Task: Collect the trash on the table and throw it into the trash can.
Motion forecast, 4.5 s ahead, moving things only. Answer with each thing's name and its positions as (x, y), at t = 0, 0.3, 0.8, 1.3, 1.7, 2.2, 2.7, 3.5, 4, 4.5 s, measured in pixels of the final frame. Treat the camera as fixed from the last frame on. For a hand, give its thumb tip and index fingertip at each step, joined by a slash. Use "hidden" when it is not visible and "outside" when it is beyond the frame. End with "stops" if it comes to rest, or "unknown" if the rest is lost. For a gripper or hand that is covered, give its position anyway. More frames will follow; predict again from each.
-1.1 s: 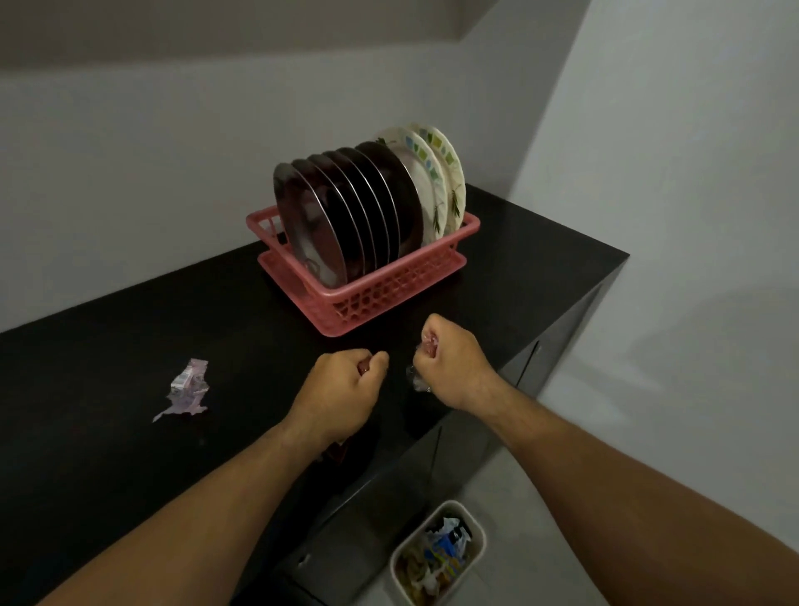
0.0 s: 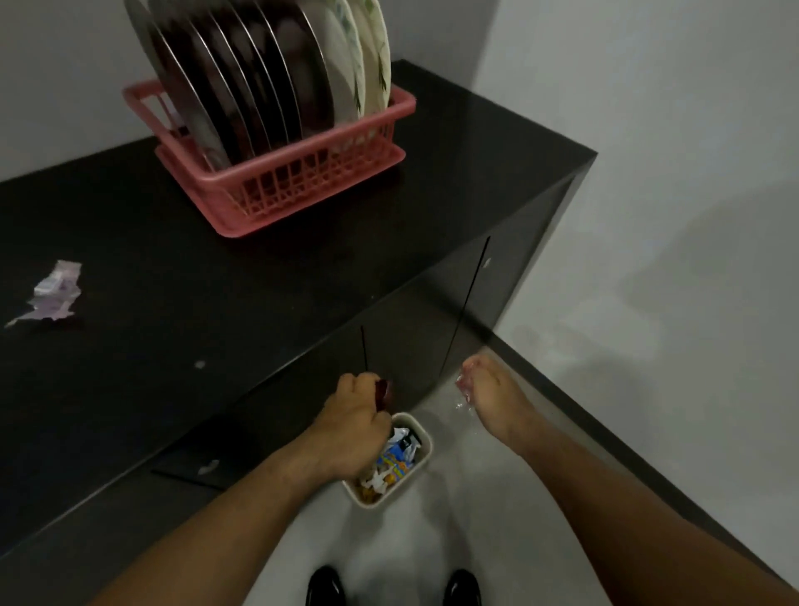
dark red foil wrapper: (382, 394) (385, 445) (367, 468) (390, 450) (399, 452) (395, 456) (389, 466) stops
clear pink plastic wrapper: (464, 386) (441, 425) (383, 452) hidden hidden hidden hidden hidden hidden hidden
crumpled pale lilac wrapper: (54, 294) (54, 294) (54, 294) (54, 294) (54, 294) (54, 294) (54, 294) (54, 294) (54, 294) (74, 274)
left hand: (387, 406)/(390, 387) (386, 466)/(379, 424) (370, 481)/(366, 456) (382, 461)/(378, 448) (383, 452)/(384, 448) (385, 469)/(386, 463) (390, 460)/(393, 458) (389, 379)/(385, 359) (114, 310)/(137, 300) (77, 290)/(90, 273)
right hand: (471, 361)/(459, 379) (444, 432)/(446, 399) (391, 446)/(388, 440) (399, 451)/(392, 453) (414, 438)/(406, 436) (412, 438)/(403, 439) (415, 438)/(408, 430) (445, 349)/(433, 325) (231, 266)/(240, 235) (180, 248)/(197, 237)

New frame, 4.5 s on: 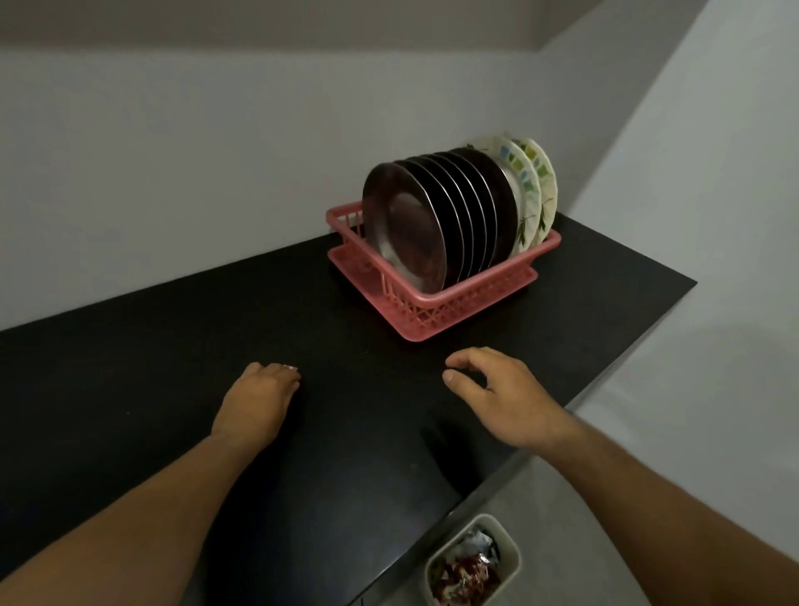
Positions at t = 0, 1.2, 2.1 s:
left hand: (298, 385)/(301, 369) (588, 369)/(600, 422) (503, 584)/(486, 583)
right hand: (443, 371)/(440, 359) (614, 412)/(602, 408) (538, 571)/(533, 575)

